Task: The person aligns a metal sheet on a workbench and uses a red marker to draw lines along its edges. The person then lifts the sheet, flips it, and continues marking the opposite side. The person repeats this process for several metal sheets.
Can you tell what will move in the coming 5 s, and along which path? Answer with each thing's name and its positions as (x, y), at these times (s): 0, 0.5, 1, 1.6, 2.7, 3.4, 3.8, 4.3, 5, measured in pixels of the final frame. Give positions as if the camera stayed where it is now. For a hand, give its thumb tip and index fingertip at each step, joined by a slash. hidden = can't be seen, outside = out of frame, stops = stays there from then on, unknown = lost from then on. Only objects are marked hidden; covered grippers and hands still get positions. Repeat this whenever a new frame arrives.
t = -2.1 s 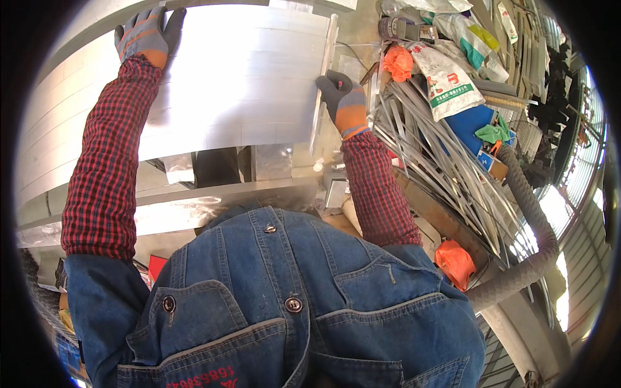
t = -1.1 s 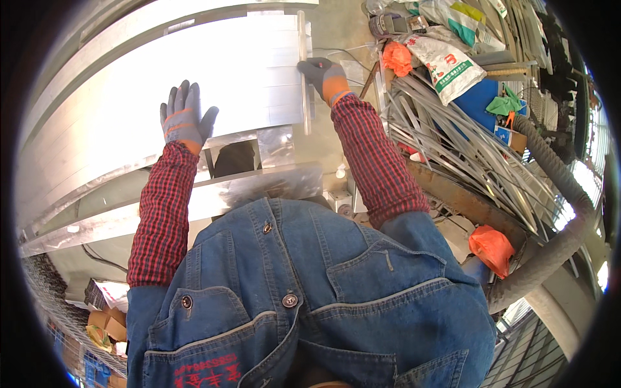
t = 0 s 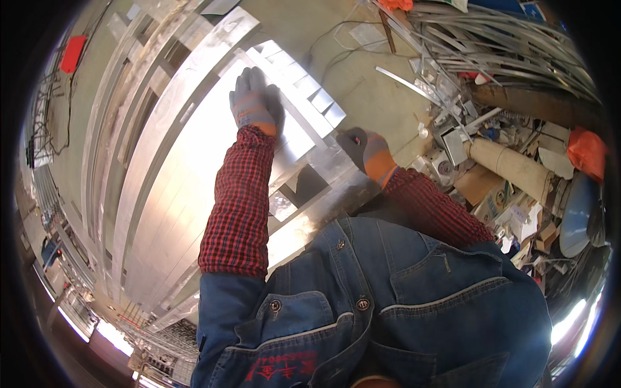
red marker: (357, 140) (333, 154) (338, 146) stops
right hand: (337, 137)/(342, 134) (316, 152)/(318, 152) (323, 141)/(320, 143) (324, 140)/(321, 142) stops

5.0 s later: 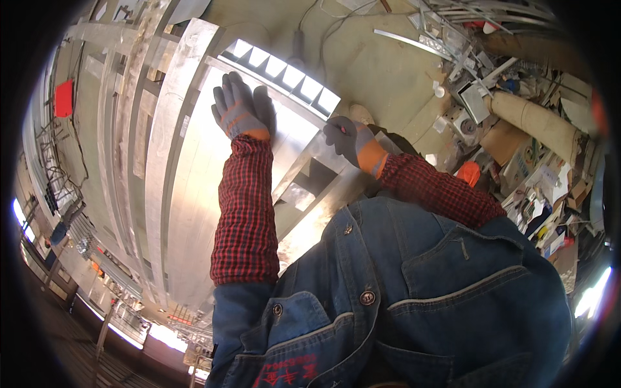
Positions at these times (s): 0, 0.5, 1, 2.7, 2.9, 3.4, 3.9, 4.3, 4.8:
narrow aluminum straightedge strip: (270, 90) (277, 85) (273, 82) (280, 89) (283, 93) (282, 89) (259, 123) stops
red marker: (343, 129) (317, 76) (257, 52) (315, 106) (342, 129) hidden hidden hidden hidden
left hand: (259, 91)/(231, 73) (265, 86)/(236, 72) (269, 87)/(241, 70) (266, 85)/(238, 70) (265, 86)/(236, 70) (265, 81)/(234, 67) (235, 104)/(207, 96) (236, 110)/(213, 101) (237, 112)/(213, 98)
right hand: (327, 129)/(327, 130) (316, 63)/(309, 68) (244, 55)/(248, 49) (316, 104)/(319, 100) (347, 128)/(348, 123) (332, 129)/(330, 132) (311, 160)/(310, 158) stops

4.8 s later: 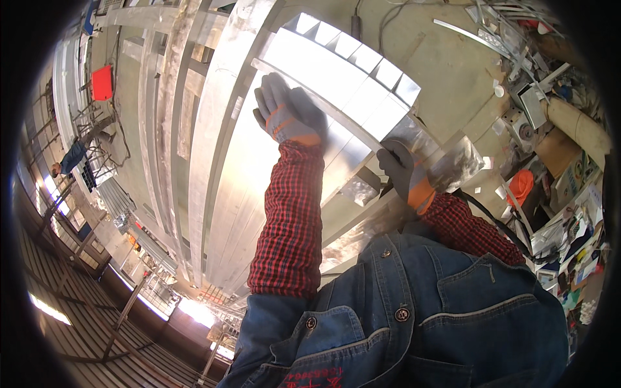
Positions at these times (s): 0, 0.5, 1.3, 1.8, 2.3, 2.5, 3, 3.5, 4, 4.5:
narrow aluminum straightedge strip: (321, 104) (322, 103) (322, 102) (322, 102) (323, 104) (323, 103) (323, 103) (334, 106) (343, 107) (339, 104)
red marker: hidden hidden hidden hidden hidden hidden hidden (413, 153) (411, 128) (402, 127)
right hand: (382, 153)/(380, 151) (383, 152)/(382, 148) (383, 151)/(381, 148) (383, 151)/(382, 149) (380, 152)/(380, 146) (381, 150)/(380, 145) (381, 148)/(379, 145) (400, 159)/(404, 140) (398, 156)/(402, 134) (392, 153)/(392, 135)

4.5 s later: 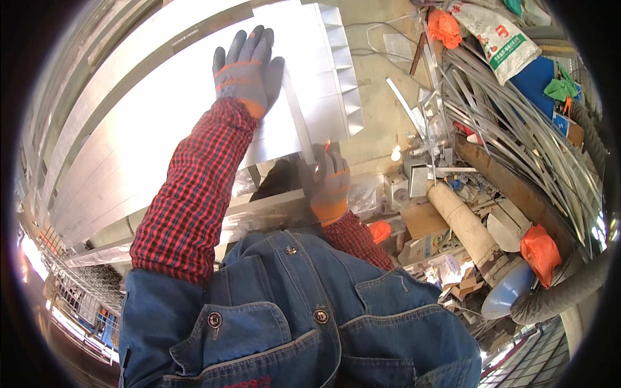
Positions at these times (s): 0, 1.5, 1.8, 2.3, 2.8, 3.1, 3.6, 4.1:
narrow aluminum straightedge strip: (291, 95) (291, 94) (291, 94) (292, 96) (292, 101) (294, 105) (280, 101) (253, 97)
red marker: (327, 146) (281, 23) (280, 23) (299, 88) (327, 146) (333, 156) hidden hidden
left hand: (275, 59)/(267, 30) (271, 63)/(266, 38) (270, 68)/(266, 34) (273, 58)/(269, 31) (274, 57)/(268, 30) (284, 61)/(264, 29) (270, 62)/(254, 28) (241, 67)/(228, 38)
right hand: (304, 162)/(316, 148) (277, 29)/(285, 27) (277, 30)/(285, 31) (302, 94)/(305, 96) (329, 162)/(328, 149) (317, 166)/(323, 156) (290, 162)/(286, 159) (278, 165)/(277, 156)

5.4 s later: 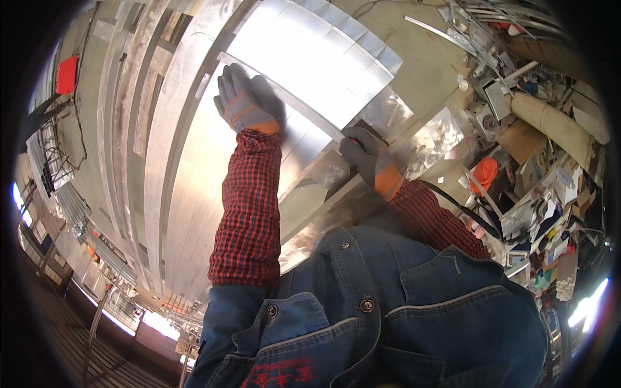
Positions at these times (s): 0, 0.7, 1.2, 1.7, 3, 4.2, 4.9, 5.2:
narrow aluminum straightedge strip: (287, 96) (286, 95) (289, 96) (286, 91) (292, 90) (302, 97) (299, 100) (270, 113)
red marker: hidden hidden hidden hidden (250, 44) (348, 128) hidden hidden
left hand: (264, 83)/(230, 66) (261, 77)/(230, 67) (264, 84)/(235, 66) (261, 79)/(237, 65) (268, 77)/(245, 64) (263, 74)/(239, 61) (259, 75)/(235, 59) (241, 96)/(219, 82)
right hand: (344, 143)/(342, 138) (343, 141)/(341, 137) (345, 139)/(344, 138) (348, 141)/(348, 141) (245, 51)/(242, 44) (362, 128)/(349, 121) (349, 147)/(345, 154) (331, 162)/(327, 167)

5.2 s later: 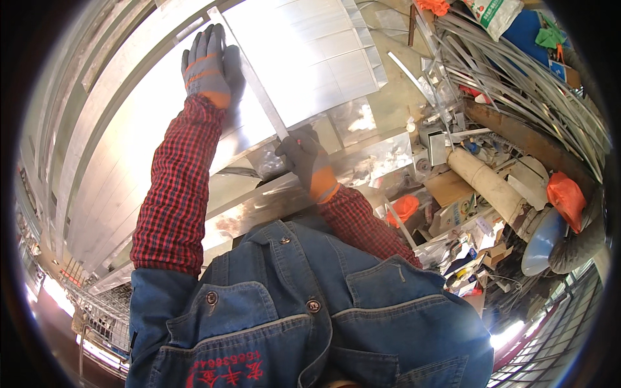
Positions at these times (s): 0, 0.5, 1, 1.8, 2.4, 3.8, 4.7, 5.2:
right hand: (287, 145)/(281, 149) (280, 144)/(274, 148) (280, 155)/(279, 153) (281, 144)/(278, 147) (280, 143)/(278, 147) (281, 143)/(278, 146) (280, 145)/(279, 146) (291, 143)/(292, 140)

